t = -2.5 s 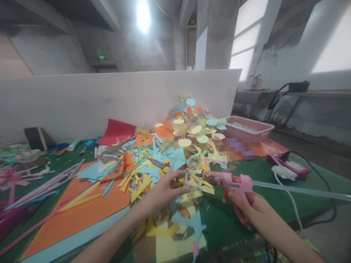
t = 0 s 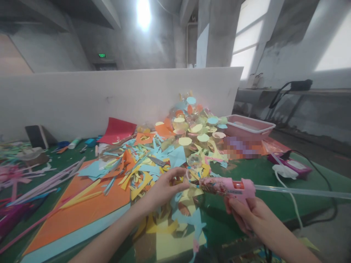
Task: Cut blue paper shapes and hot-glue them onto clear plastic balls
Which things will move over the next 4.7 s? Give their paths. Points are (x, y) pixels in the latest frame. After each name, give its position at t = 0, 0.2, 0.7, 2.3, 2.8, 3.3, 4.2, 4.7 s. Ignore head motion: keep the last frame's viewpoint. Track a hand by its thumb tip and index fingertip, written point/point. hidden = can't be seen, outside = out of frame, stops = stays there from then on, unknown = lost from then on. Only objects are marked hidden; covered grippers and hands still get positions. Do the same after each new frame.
pink hot glue gun: (235, 188) (235, 187) (239, 186) hidden (224, 174) (226, 180) stops
clear plastic ball piece: (193, 176) (193, 176) (189, 175) (161, 158) (138, 161) (146, 160) (154, 167) (155, 165)
light blue paper piece: (178, 156) (178, 156) (178, 156) (178, 156) (178, 156) (173, 157) (160, 151) (157, 159)
left hand: (190, 184)/(189, 175) (189, 184)/(188, 174) (189, 180)/(186, 173) (164, 158)/(162, 154) (141, 164)/(141, 158) (149, 163)/(149, 159) (154, 170)/(157, 167) (154, 170)/(157, 166)

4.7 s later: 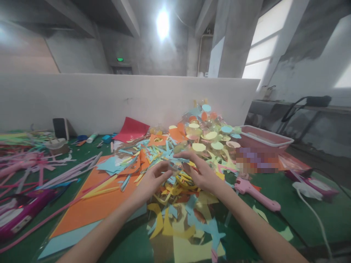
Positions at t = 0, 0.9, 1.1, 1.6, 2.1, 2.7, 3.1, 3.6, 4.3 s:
clear plastic ball piece: (174, 166) (172, 167) (172, 167) (172, 167) (171, 166) (170, 165) (169, 165) (165, 164) (172, 172)
light blue paper piece: (179, 160) (175, 164) (175, 164) (175, 164) (174, 163) (174, 163) (172, 162) (167, 158) (177, 179)
left hand: (174, 170)/(174, 167) (172, 170)/(171, 171) (170, 170)/(170, 169) (171, 170)/(171, 169) (174, 169)/(170, 170) (173, 169)/(170, 169) (170, 166)/(168, 167) (160, 158)/(167, 164) (172, 174)/(173, 167)
right hand: (184, 164)/(176, 158) (183, 174)/(173, 166) (182, 174)/(172, 165) (186, 169)/(173, 157) (180, 169)/(170, 156) (183, 164)/(171, 155) (185, 161)/(172, 154) (191, 155)/(179, 149) (202, 148)/(189, 148)

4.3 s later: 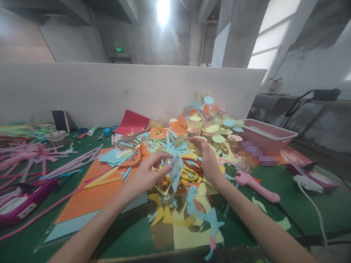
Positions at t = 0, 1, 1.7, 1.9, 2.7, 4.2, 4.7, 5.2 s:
clear plastic ball piece: (172, 164) (178, 189) (174, 169) (164, 156) (155, 153) (142, 151) (135, 147) (138, 149)
light blue paper piece: (177, 171) (181, 199) (179, 176) (170, 158) (157, 148) (145, 142) (134, 140) (137, 141)
yellow-handled scissors: (186, 168) (186, 168) (186, 168) (186, 168) (180, 165) (188, 154) (193, 137) (200, 114)
left hand: (172, 165)/(173, 159) (189, 202)/(182, 192) (174, 169)/(172, 167) (163, 155)/(162, 153) (161, 154)/(160, 151) (151, 148)/(147, 148) (141, 143)/(142, 145) (142, 144)/(146, 145)
right hand: (203, 140)/(189, 141) (203, 140)/(190, 144) (205, 139)/(193, 143) (199, 141)/(193, 145) (182, 168)/(187, 167) (183, 156)/(192, 157) (195, 141)/(205, 134) (189, 81)/(208, 100)

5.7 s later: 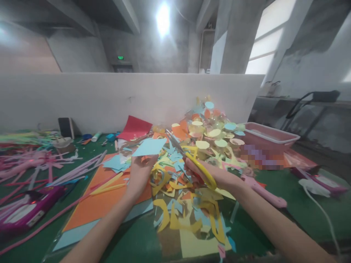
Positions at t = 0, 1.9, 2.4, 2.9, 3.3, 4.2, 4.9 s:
clear plastic ball piece: (146, 158) (152, 160) (153, 160) (154, 160) (159, 160) (157, 156) (159, 162)
light blue paper piece: (150, 147) (157, 150) (158, 150) (160, 151) (166, 152) (161, 148) (164, 153)
left hand: (157, 155)/(152, 148) (162, 161)/(157, 153) unknown
right hand: (184, 165)/(186, 174) (185, 171)/(194, 183) (186, 168)/(198, 190) (186, 165)/(197, 178) (187, 164)/(192, 178) (187, 163)/(191, 177) (186, 167)/(192, 185)

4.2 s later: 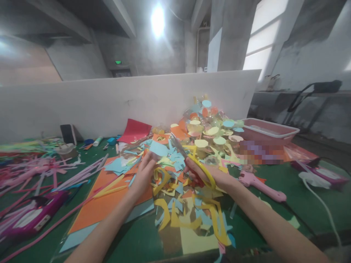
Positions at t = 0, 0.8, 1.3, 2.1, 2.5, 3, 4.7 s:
clear plastic ball piece: (155, 156) (158, 163) (157, 161) (158, 163) (154, 160) (155, 159) (158, 161)
left hand: (158, 158)/(159, 153) (157, 161)/(160, 156) (154, 158)/(156, 160) (154, 159)/(156, 162) (151, 155)/(152, 164) (153, 154)/(154, 161) (160, 158)/(157, 150)
right hand: (184, 162)/(189, 176) (183, 166)/(191, 183) unknown

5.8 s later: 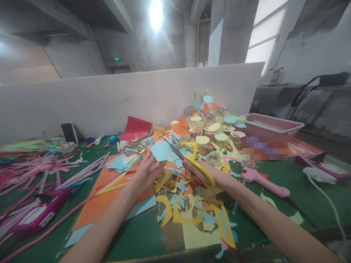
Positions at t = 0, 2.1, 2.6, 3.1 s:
left hand: (159, 154)/(157, 143) (162, 158)/(156, 147) (161, 156)/(153, 148) (162, 157)/(149, 152)

